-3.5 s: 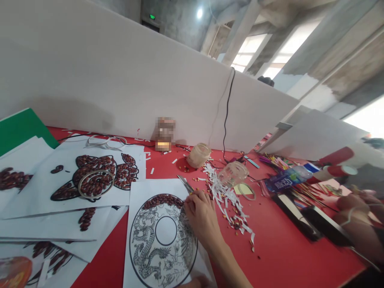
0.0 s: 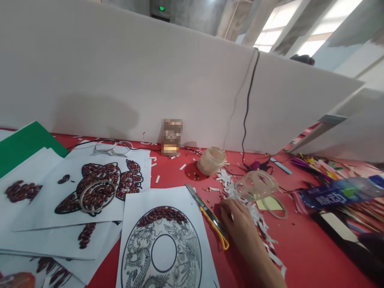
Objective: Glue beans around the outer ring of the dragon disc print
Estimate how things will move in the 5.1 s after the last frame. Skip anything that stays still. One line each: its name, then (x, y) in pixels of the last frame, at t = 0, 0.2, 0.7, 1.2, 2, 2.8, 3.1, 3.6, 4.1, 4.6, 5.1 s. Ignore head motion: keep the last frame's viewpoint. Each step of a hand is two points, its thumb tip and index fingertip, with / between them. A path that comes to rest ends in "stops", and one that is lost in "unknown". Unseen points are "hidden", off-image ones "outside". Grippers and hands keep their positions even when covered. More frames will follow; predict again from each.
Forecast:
dark red bean: hidden hidden hidden (195, 227) (185, 224) (188, 231) (182, 226) stops
right hand: (223, 208)/(219, 208) (225, 207)/(221, 208) (226, 207)/(219, 203) (198, 228)/(193, 229) (190, 228)/(181, 221) (193, 228)/(188, 229) (185, 226)/(181, 228) (186, 231)/(180, 232) (194, 233)/(180, 226) (214, 225)/(200, 211) (222, 213)/(216, 215)

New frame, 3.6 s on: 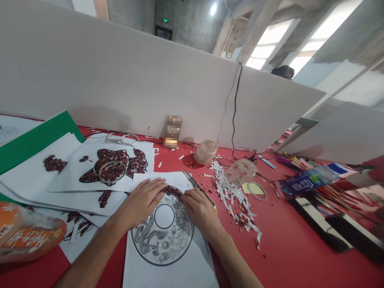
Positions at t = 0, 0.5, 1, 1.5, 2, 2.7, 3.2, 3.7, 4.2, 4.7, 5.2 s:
dark red bean: hidden hidden hidden (210, 191) (187, 198) stops
right hand: (184, 199)/(179, 201) (190, 204)/(179, 198) (205, 194)/(195, 184) (213, 191)/(209, 193) (192, 197)/(189, 198) (189, 197)/(185, 198) (188, 197)/(184, 201) (189, 212)/(179, 198) (218, 192)/(210, 187) (221, 186)/(219, 189) (219, 191)/(216, 193)

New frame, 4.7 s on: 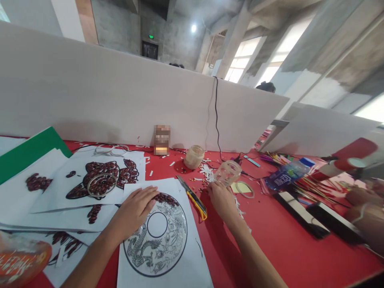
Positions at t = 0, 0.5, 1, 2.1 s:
dark red bean: hidden hidden (209, 199) (176, 207)
right hand: (210, 188)/(209, 191) (209, 194)/(206, 196) (212, 198)/(209, 198) (180, 209)/(176, 210)

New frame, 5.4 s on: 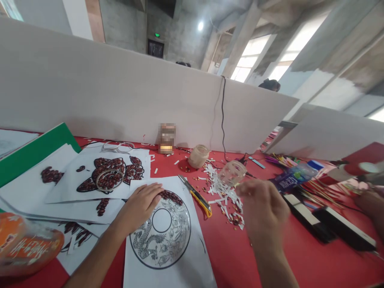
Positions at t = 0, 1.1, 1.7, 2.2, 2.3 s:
right hand: (260, 186)/(246, 191) (216, 186)/(211, 183) (208, 190)/(203, 191) (206, 195)/(200, 192) (205, 196)/(200, 195)

